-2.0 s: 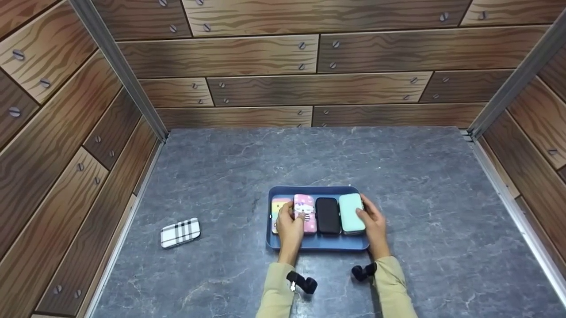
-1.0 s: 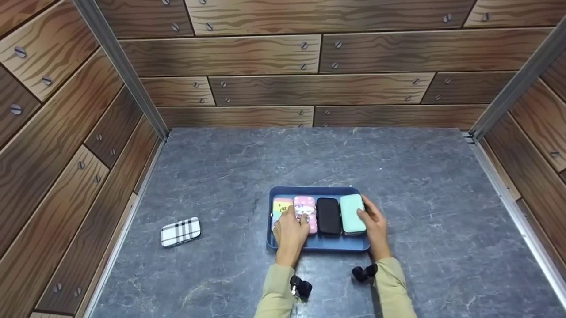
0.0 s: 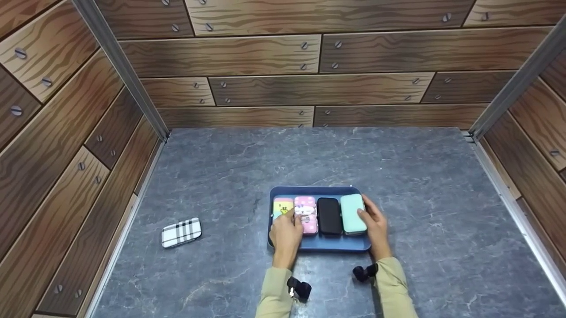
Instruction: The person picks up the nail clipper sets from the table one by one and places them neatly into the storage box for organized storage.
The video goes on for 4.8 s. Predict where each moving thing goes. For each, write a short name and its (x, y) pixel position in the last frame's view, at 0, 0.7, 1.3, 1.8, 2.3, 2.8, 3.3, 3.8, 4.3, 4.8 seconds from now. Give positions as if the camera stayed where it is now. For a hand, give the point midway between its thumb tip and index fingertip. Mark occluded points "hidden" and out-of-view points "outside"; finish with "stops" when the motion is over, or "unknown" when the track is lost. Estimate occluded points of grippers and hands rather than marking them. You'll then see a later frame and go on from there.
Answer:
left hand: (306, 215) (303, 214) (297, 203) (278, 196) (258, 200) (244, 207) (227, 219) (217, 230) (208, 231) (204, 229)

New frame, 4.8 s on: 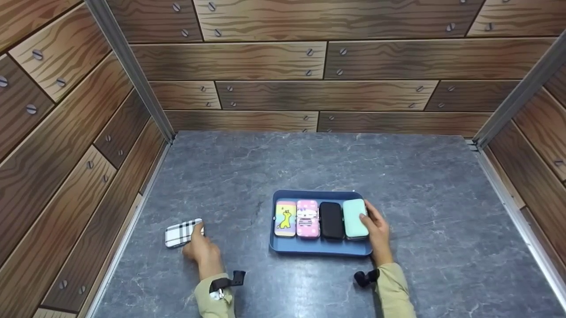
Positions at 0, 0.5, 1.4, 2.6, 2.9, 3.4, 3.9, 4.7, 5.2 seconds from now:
black-and-white plaid nail clipper case: (184, 233) (183, 231) (184, 227) (183, 224) (184, 226) (190, 220) (202, 213) (246, 209) (261, 211)
left hand: (206, 230) (199, 237) (194, 232) (195, 232) (193, 233) (197, 227) (209, 220) (249, 213) (263, 214)

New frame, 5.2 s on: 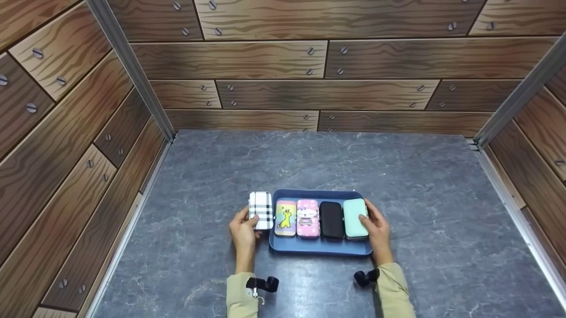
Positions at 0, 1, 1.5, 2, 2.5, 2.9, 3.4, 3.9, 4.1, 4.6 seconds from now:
black-and-white plaid nail clipper case: (261, 210) (282, 215) stops
left hand: (263, 213) (286, 215) (288, 214) (289, 214) (289, 215) (288, 215) (287, 215) (287, 217) stops

